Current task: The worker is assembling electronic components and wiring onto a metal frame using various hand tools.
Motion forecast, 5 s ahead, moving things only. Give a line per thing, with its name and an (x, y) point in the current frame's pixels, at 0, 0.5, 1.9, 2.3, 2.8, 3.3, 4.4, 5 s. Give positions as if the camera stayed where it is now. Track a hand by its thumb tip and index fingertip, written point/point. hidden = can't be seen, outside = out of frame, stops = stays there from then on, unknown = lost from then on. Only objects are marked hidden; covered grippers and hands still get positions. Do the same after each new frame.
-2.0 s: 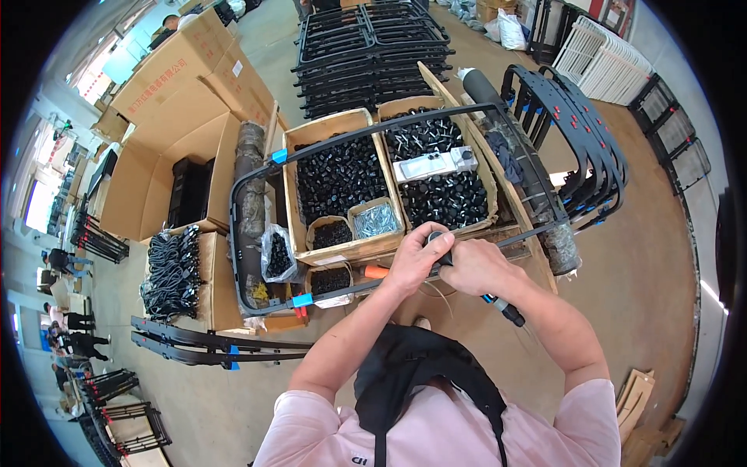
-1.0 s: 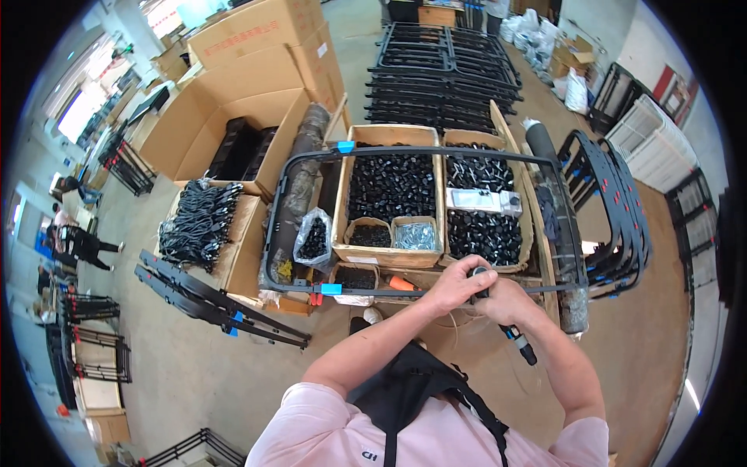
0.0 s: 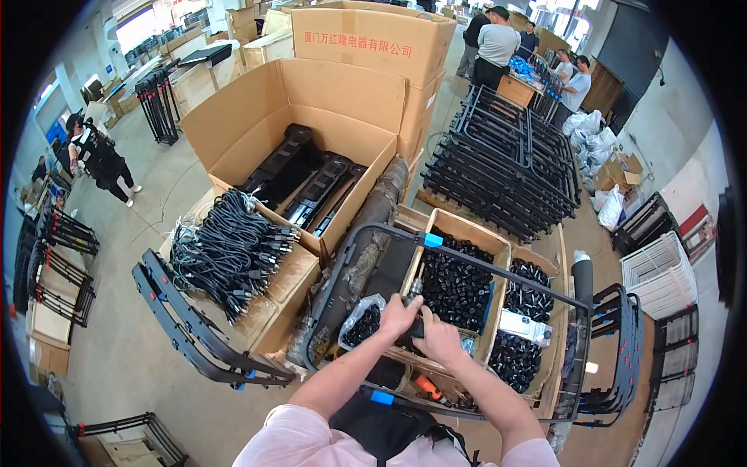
black pneumatic screwdriver: (414, 321) (406, 302) (411, 288) (414, 282) (409, 286) (407, 293) (420, 301) (421, 299)
left hand: (420, 299)/(403, 304) (409, 279)/(394, 283) (416, 273)/(396, 279) (416, 269)/(394, 270) (414, 271)/(395, 277) (413, 276)/(392, 281) (424, 287)/(405, 284) (425, 284)/(405, 280)
right hand: (417, 339)/(426, 310) (406, 318)/(416, 290) (404, 309)/(422, 274) (405, 305)/(425, 272) (404, 306)/(412, 287) (402, 311)/(411, 294) (417, 320)/(429, 295) (415, 317)/(431, 292)

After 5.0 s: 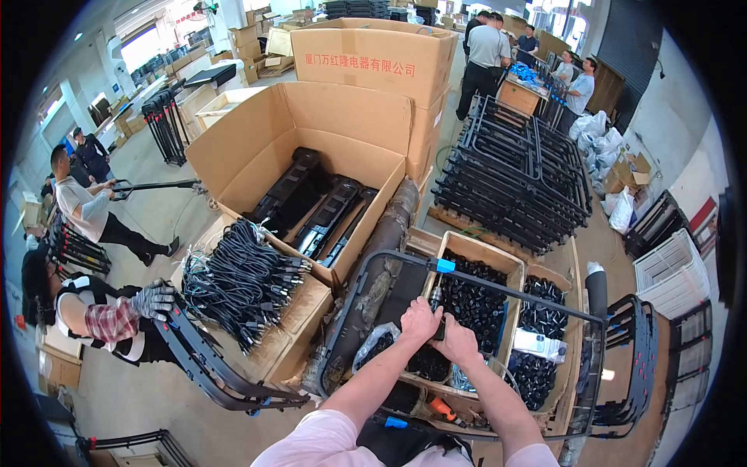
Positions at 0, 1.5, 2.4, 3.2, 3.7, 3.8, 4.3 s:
black pneumatic screwdriver: (438, 323) (440, 314) (441, 321) (433, 388) (366, 460) (366, 458) (372, 458)
left hand: (441, 308)/(421, 305) (447, 301)/(428, 294) (448, 307)/(428, 301) (441, 374)/(427, 372) (370, 450)/(365, 450) (370, 448)/(365, 449) (376, 445)/(370, 446)
right hand: (432, 343)/(447, 317) (438, 333)/(443, 313) (438, 341)/(444, 322) (430, 411)/(439, 387) outside/(374, 459) outside/(374, 458) outside/(382, 453)

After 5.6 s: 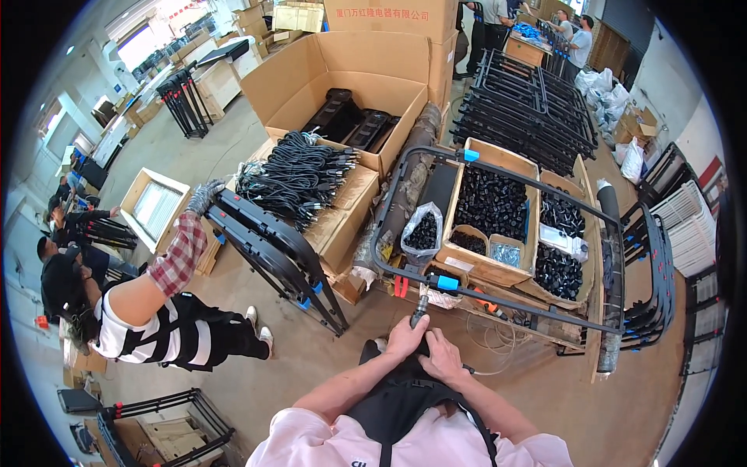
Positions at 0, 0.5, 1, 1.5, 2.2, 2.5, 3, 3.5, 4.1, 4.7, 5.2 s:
black pneumatic screwdriver: (420, 334) (418, 338) (433, 345) (436, 340) (439, 336) (438, 334) (436, 338) (435, 344) (481, 361) (552, 324) (557, 328)
left hand: (425, 318)/(415, 322) (423, 324)/(413, 331) (439, 328)/(430, 338) (440, 325)/(430, 333) (444, 320)/(433, 327) (445, 317)/(432, 325) (444, 323)/(432, 328) (442, 336)/(434, 340) (463, 359)/(459, 356) (542, 278)/(539, 274) (535, 277)/(535, 266)
right hand: (420, 358)/(428, 340) (419, 363)/(426, 346) (434, 367)/(443, 342) (436, 364)/(447, 335) (435, 358)/(451, 323) (437, 356)/(448, 325) (437, 362)/(443, 339) (438, 369)/(442, 348) (469, 377)/(482, 373) (538, 334)/(552, 331) (549, 354)/(545, 354)

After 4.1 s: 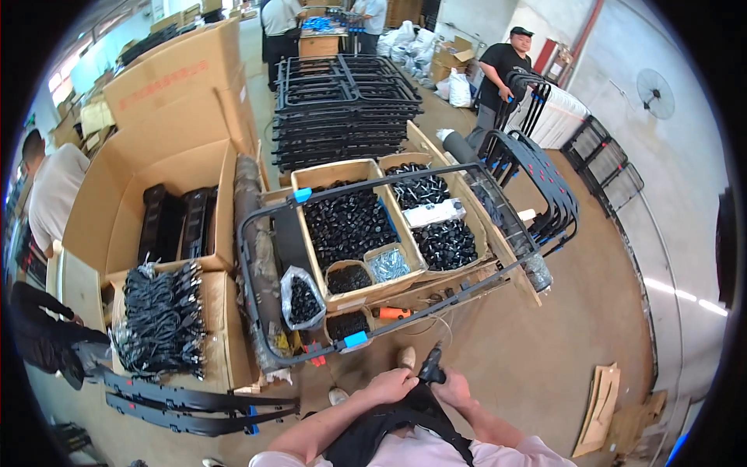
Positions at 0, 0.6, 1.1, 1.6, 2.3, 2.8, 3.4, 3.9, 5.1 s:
black pneumatic screwdriver: (432, 368) (468, 287) (475, 291) stops
black threaded leveling foot: hidden hidden hidden (468, 181) (481, 159) stops
black threaded leveling foot: hidden hidden hidden hidden (503, 248) (523, 251) (538, 256) stops
left hand: (416, 379)/(410, 377) (436, 261)/(432, 258) (428, 258)/(422, 249) (459, 192)/(456, 187) (469, 166)/(471, 161) stops
right hand: (432, 384)/(440, 371) (463, 301)/(473, 289) (486, 314)/(483, 315) (457, 241)/(457, 239) (507, 253)/(503, 246) (522, 255)/(521, 247) (537, 261)/(539, 253) (538, 265)/(539, 256) (535, 256)/(544, 254)

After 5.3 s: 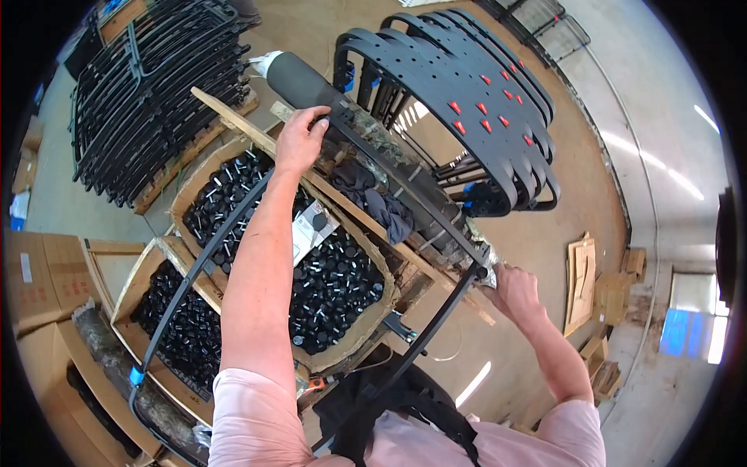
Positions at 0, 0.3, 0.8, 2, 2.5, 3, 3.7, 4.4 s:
black threaded leveling foot: hidden hidden hidden hidden hidden hidden (306, 361) (306, 406)
black threaded leveling foot: hidden hidden hidden hidden hidden hidden (289, 180) (192, 263)
left hand: (326, 119)/(328, 110) (332, 123)/(332, 112) (318, 118)/(327, 109) (318, 116)/(291, 116) (347, 153)/(337, 144) (291, 204)/(282, 196) (314, 367)/(306, 349) (310, 412)/(306, 395)
right hand: (487, 293)/(498, 271) (494, 292)/(500, 281) (488, 285)/(495, 271) (477, 275)/(492, 274) (482, 274)/(495, 269) (393, 269)/(401, 257) (298, 191)/(294, 185) (200, 259)/(185, 256)

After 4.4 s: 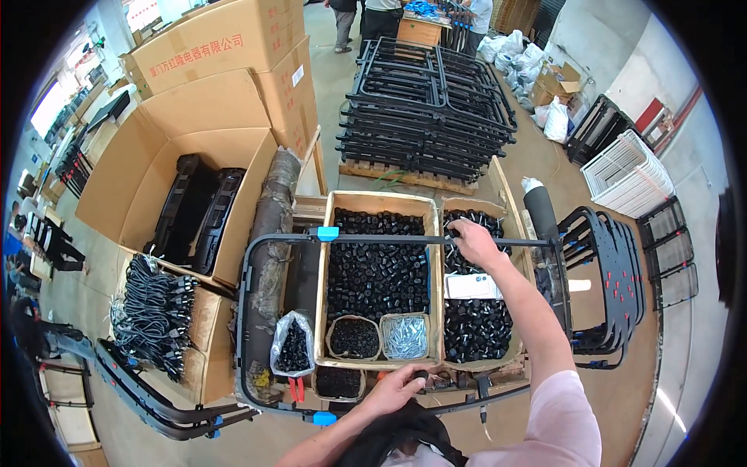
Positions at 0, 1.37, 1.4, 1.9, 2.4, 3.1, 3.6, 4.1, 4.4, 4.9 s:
black threaded leveling foot: (421, 376) hidden hidden (453, 407) (455, 406) (458, 405) (462, 402) (465, 402) (464, 399) (467, 406)
black threaded leveling foot: (453, 233) (437, 224) (438, 225) (445, 231) (441, 228) (447, 228) (448, 228) (451, 225) (446, 226) (444, 230)
left hand: (424, 381)/(428, 369) (451, 419)/(457, 407) (452, 420)/(460, 408) (455, 414)/(455, 400) (454, 409)/(457, 400) (456, 410)/(466, 399) (461, 410)/(465, 390) (468, 408)/(470, 402) (466, 409)/(470, 395) (464, 412)/(472, 401)
right hand: (461, 237)/(453, 226) (434, 225)/(437, 215) (435, 228)/(438, 219) (440, 226)/(443, 211) (439, 228)/(451, 223) (451, 239)/(457, 228) (458, 227)/(459, 225) (460, 222)/(461, 221) (458, 226)/(459, 224) (451, 223)/(454, 222)

